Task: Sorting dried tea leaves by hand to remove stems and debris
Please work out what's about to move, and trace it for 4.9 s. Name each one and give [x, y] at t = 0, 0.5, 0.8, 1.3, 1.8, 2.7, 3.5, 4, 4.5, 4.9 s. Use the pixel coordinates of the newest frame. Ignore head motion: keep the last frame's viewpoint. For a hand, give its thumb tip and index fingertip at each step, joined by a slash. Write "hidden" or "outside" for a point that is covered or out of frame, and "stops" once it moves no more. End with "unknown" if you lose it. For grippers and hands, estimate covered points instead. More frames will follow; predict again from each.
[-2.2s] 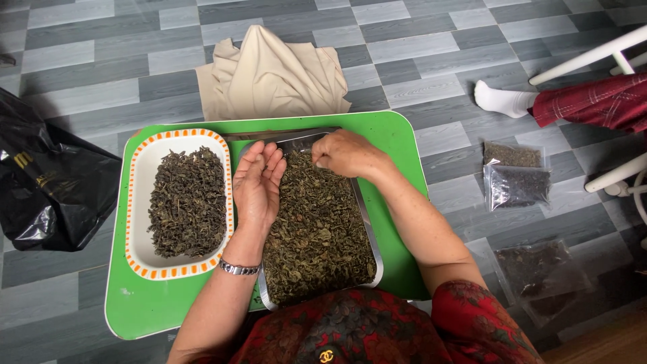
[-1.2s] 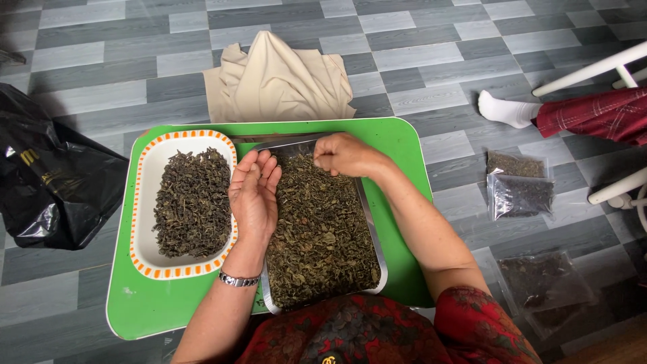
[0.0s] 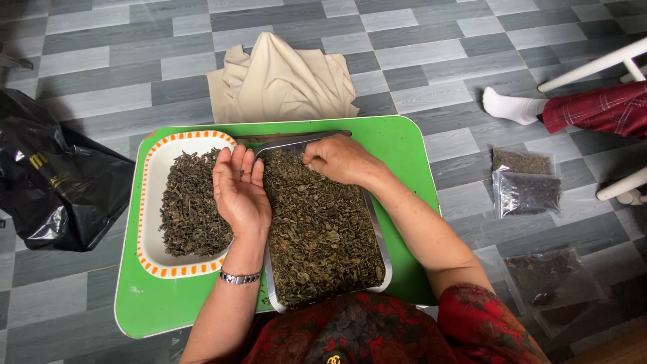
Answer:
small bunch of tea stems and bits: hidden hidden hidden hidden hidden [285, 175] [285, 174] [278, 163] [254, 162] [253, 166]
left hand: [219, 166]/[224, 149] [224, 167]/[231, 151] [231, 165]/[236, 150] [264, 177]/[267, 175] [270, 184]/[267, 183] [279, 171]/[284, 177] [280, 179]/[276, 174] [269, 175]/[276, 161] [246, 169]/[247, 158] [244, 169]/[249, 161]
right hand: [315, 162]/[304, 167] [289, 168]/[288, 161] [292, 154]/[289, 153] [298, 138]/[288, 137] [299, 145]/[293, 144] [299, 157]/[297, 160] [299, 158]/[298, 156] [309, 140]/[300, 143] [289, 165]/[276, 168] [286, 175]/[278, 172]

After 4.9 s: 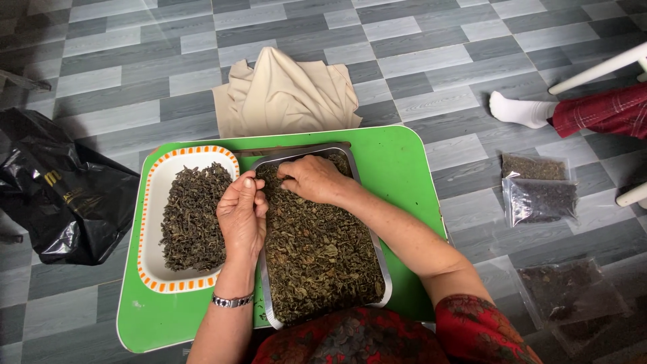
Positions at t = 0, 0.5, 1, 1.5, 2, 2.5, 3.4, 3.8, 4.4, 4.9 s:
right hand: [288, 185]/[281, 182] [293, 166]/[289, 168] [300, 146]/[295, 155] [299, 177]/[292, 174] [302, 175]/[294, 172] [302, 170]/[296, 169] [306, 174]/[307, 174] [307, 170]/[307, 173] [300, 179]/[294, 177] [301, 185]/[296, 187]

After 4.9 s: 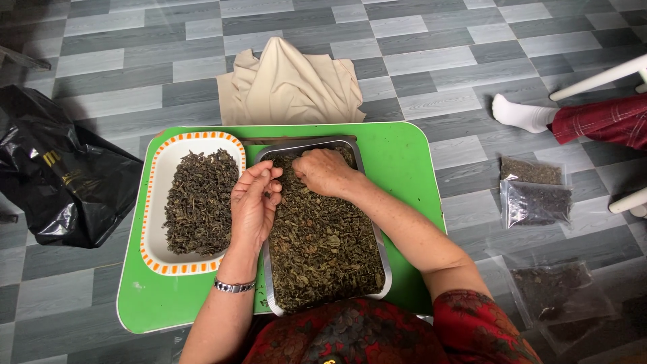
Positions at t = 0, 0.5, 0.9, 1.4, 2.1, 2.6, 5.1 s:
left hand: [264, 171]/[268, 161] [264, 172]/[269, 162] [265, 173]/[270, 164] [266, 174]/[271, 165] [284, 164]/[297, 162] [282, 163]/[295, 164] unknown
right hand: [305, 177]/[300, 179] [306, 170]/[302, 176] [300, 160]/[300, 161] [299, 172]/[295, 172] [293, 161]/[278, 174] [278, 194]/[264, 178] [364, 125]/[355, 132]

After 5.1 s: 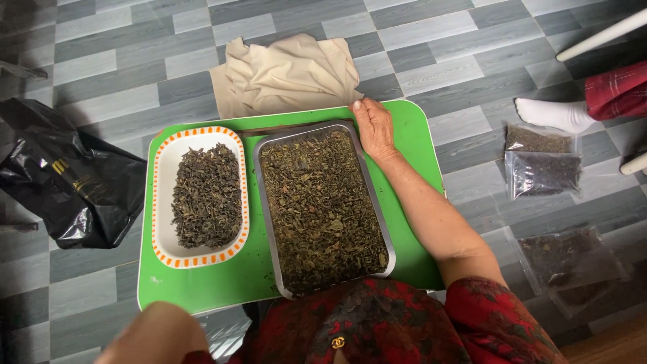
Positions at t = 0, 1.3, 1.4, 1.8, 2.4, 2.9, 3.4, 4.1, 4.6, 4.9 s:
small bunch of tea stems and bits: hidden hidden hidden hidden hidden hidden hidden [286, 154] [277, 156] [270, 154]
right hand: [361, 102]/[353, 110] [358, 100]/[349, 111] [357, 100]/[349, 111] [357, 99]/[349, 111] [353, 105]/[350, 114] [348, 162]/[341, 157] [333, 142]/[331, 142] [326, 128]/[321, 133] [317, 164]/[312, 165] [323, 156]/[318, 158]

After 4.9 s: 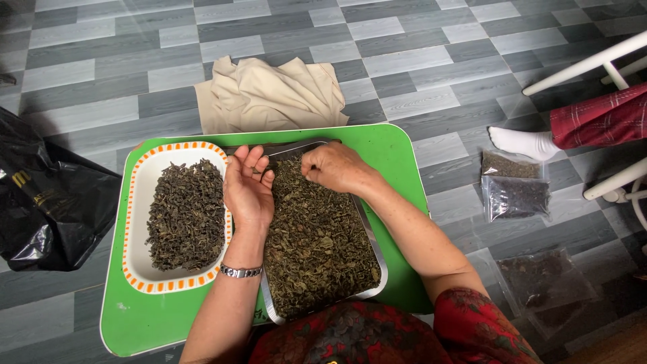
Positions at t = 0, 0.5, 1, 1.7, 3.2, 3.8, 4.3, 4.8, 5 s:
left hand: [229, 159]/[244, 149] [231, 158]/[247, 148] [235, 159]/[250, 149] [237, 159]/[251, 149] [243, 159]/[255, 151] stops
right hand: [310, 175]/[305, 177] [310, 184]/[305, 181] [308, 182]/[304, 181] [301, 168]/[300, 167] [296, 198]/[296, 204] [319, 166]/[313, 170] [309, 173]/[302, 173] [309, 179]/[302, 179] [309, 178]/[304, 179]

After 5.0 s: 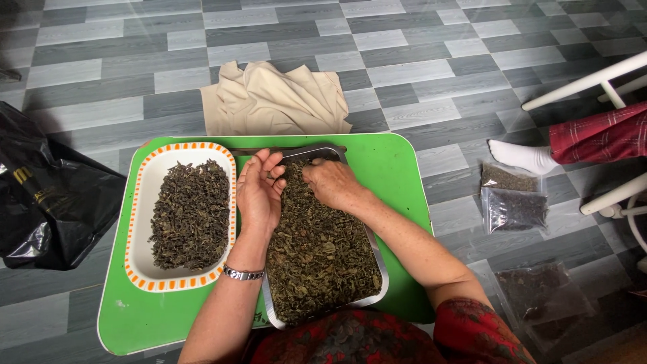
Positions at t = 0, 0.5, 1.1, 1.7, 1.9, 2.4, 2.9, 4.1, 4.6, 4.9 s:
small pinch of dried tea debris: hidden [303, 171] [312, 168] [316, 168] [318, 168] [322, 168] hidden [323, 160] [311, 162] [310, 164]
left hand: [253, 160]/[264, 152] [253, 160]/[264, 153] [253, 161]/[264, 152] [263, 158]/[276, 154] [267, 160]/[278, 155] [300, 187]/[302, 180] [309, 203]/[312, 200] [313, 205]/[311, 197] [304, 181]/[303, 175] [300, 180]/[301, 170]
right hand: [313, 183]/[308, 184] [306, 172]/[305, 170] [314, 165]/[308, 163] [315, 181]/[307, 181] [315, 177]/[308, 181] [322, 160]/[318, 160] [324, 155]/[316, 153] [334, 127]/[315, 141] [316, 153]/[311, 162] [318, 153]/[311, 164]

